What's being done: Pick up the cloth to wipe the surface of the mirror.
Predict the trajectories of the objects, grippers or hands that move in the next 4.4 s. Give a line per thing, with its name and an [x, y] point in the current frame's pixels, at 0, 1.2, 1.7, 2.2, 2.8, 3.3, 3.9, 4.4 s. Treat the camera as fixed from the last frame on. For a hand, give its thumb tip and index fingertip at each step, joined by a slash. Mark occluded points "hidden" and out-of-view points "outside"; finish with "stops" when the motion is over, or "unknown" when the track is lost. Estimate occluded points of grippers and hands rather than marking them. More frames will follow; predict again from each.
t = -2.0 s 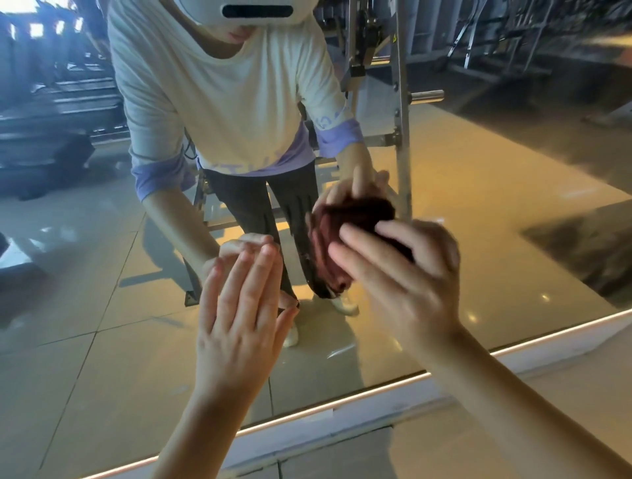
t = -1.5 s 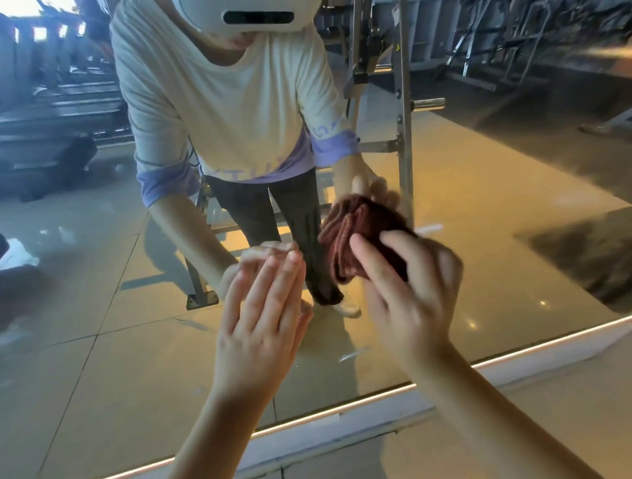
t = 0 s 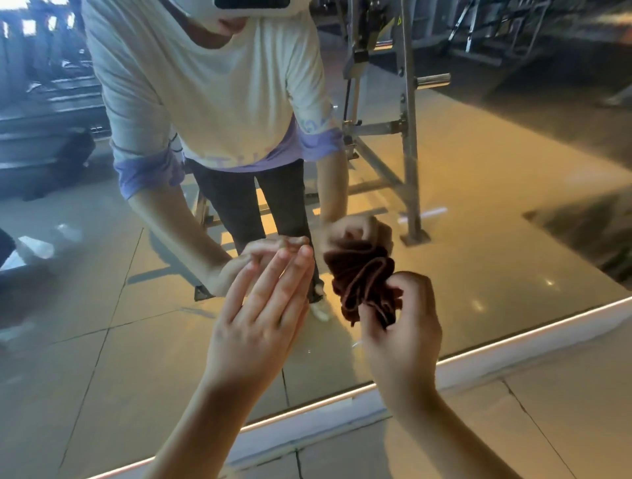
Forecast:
dark red cloth: [371, 286] [337, 221] [314, 265] [370, 268] [403, 279] [370, 306] [377, 318] [393, 315]
left hand: [293, 290]/[301, 251] [278, 292]/[259, 250] [276, 296]/[253, 256] [270, 299]/[256, 264] [276, 309]/[278, 278] [275, 324]/[294, 294] [296, 328]/[296, 293] [308, 346]/[327, 316]
right hand: [372, 298]/[386, 279] [358, 218]/[351, 203] [330, 268]/[313, 267] [379, 277]/[382, 263] [402, 300]/[416, 275] [377, 322]/[384, 294] [386, 335]/[391, 309] [390, 331]/[410, 308]

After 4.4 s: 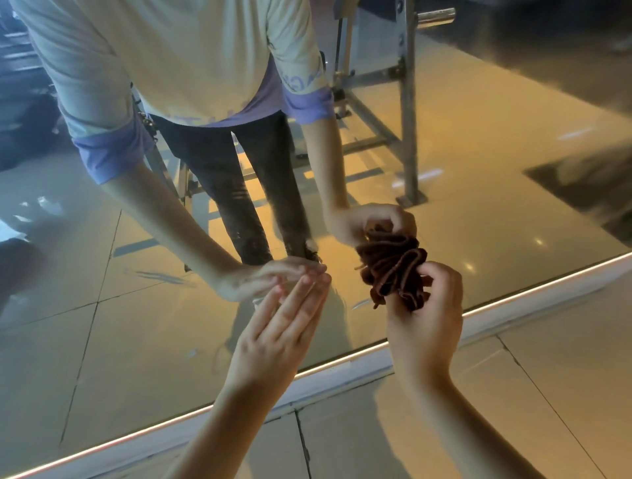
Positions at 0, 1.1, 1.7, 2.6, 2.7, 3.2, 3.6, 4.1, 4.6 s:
dark red cloth: [399, 274] [413, 289] [394, 301] [366, 304] [367, 309] [341, 312] [354, 295] [363, 295] [394, 280]
left hand: [302, 313]/[323, 277] [290, 308]/[320, 276] [297, 310]/[321, 279] [281, 312]/[313, 279] [277, 313]/[310, 280] [273, 315]/[305, 283] [269, 315]/[297, 282] [263, 315]/[294, 282] [250, 310]/[280, 276]
right hand: [395, 292]/[418, 265] [404, 296]/[422, 284] [395, 289]/[401, 290] [370, 302]/[381, 304] [372, 308]/[382, 308] [345, 306]/[358, 308] [366, 290]/[373, 290] [375, 282]/[382, 274] [389, 287]/[405, 272]

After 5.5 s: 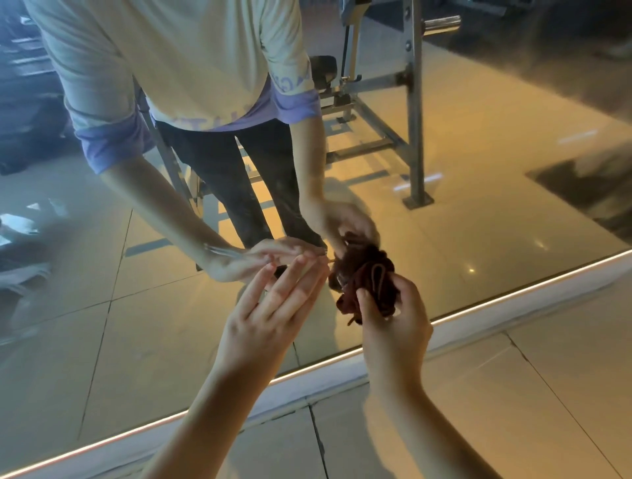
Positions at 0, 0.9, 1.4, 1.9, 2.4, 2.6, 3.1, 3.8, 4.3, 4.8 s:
dark red cloth: [367, 284] [373, 281] [336, 272] [337, 272] [338, 269] [302, 287] [323, 279] [285, 267] [256, 285] [233, 207]
left hand: [289, 288]/[320, 260] [271, 282]/[286, 249] [221, 282]/[230, 244] [199, 279]/[189, 242] [202, 280]/[189, 241] [202, 282]/[191, 245] [196, 285]/[191, 248] [189, 287]/[191, 248] [175, 283]/[160, 243] [164, 279]/[137, 237]
right hand: [365, 288]/[382, 272] [360, 284]/[380, 276] [331, 283]/[345, 266] [333, 277]/[353, 256] [334, 276]/[356, 262] [301, 287]/[319, 264] [324, 278]/[338, 268] [266, 272]/[326, 248] [244, 294]/[278, 263] [240, 230]/[271, 188]

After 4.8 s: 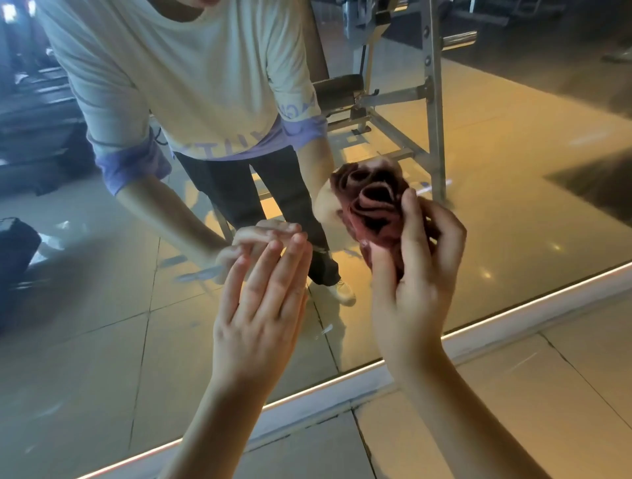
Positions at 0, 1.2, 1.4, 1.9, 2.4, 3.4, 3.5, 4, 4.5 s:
dark red cloth: [377, 213] [346, 262] [424, 223] [416, 243] [457, 232] [362, 228] [335, 232] [308, 276] [310, 249]
left hand: [292, 278]/[296, 240] [288, 280]/[283, 244] [291, 281]/[281, 241] [304, 277]/[302, 240] [303, 277]/[303, 242] [273, 277]/[249, 236] [270, 279]/[247, 238] [264, 285]/[241, 246] [257, 289]/[231, 252]
right hand: [388, 232]/[408, 196] [363, 268]/[367, 233] [432, 240]/[451, 208] [420, 258]/[447, 223] [466, 232]/[487, 210] [373, 233]/[382, 211] [347, 239]/[348, 217] [323, 263]/[309, 253] [319, 256]/[320, 228]

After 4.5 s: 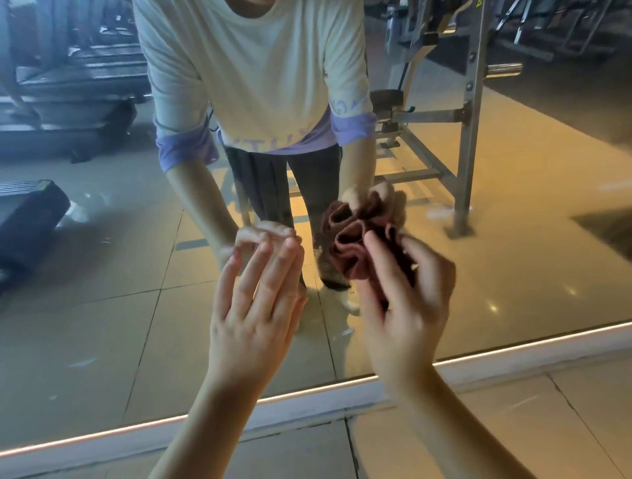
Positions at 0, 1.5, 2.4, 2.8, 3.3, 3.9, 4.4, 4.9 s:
dark red cloth: [359, 249] [374, 326] [344, 345] [329, 339] [346, 296] [265, 279] [326, 276] [310, 273]
left hand: [297, 280]/[286, 240] [297, 314]/[304, 289] [278, 318]/[298, 292] [256, 316]/[274, 292] [229, 300]/[208, 265] [206, 271]/[183, 226] [187, 270]/[154, 219] [159, 269]/[135, 215]
right hand: [368, 257]/[373, 231] [379, 334]/[385, 313] [342, 340]/[355, 330] [330, 329]/[347, 317] [348, 292]/[364, 280] [275, 285]/[284, 266] [328, 275]/[358, 256] [309, 269]/[338, 261]

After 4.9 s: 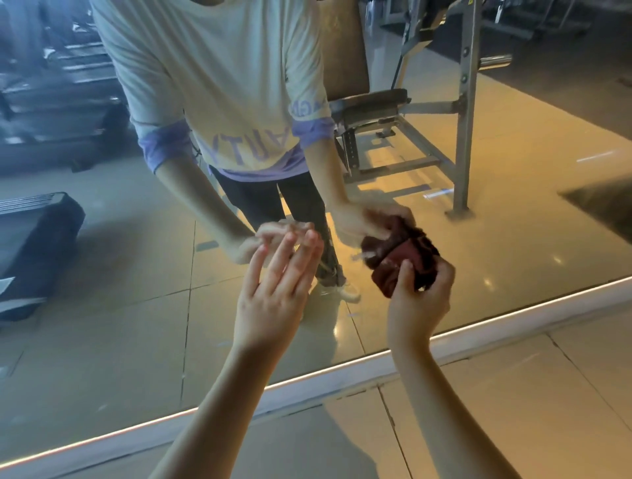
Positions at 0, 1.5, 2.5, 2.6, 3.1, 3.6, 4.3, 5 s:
dark red cloth: [405, 263] [379, 269] [350, 286] [345, 294] [319, 285] [294, 275] [311, 285] [313, 310]
left hand: [297, 268]/[309, 234] [268, 275]/[293, 248] [236, 274]/[252, 243] [235, 274]/[252, 243] [225, 278]/[244, 250] [226, 281]/[245, 253] [229, 287]/[251, 263] [224, 307]/[249, 286]
right hand: [407, 260]/[422, 253] [383, 267]/[397, 258] [348, 282]/[367, 274] [355, 290]/[368, 288] [315, 284]/[328, 274] [303, 283]/[307, 269] [310, 297]/[325, 279] [308, 313]/[325, 299]

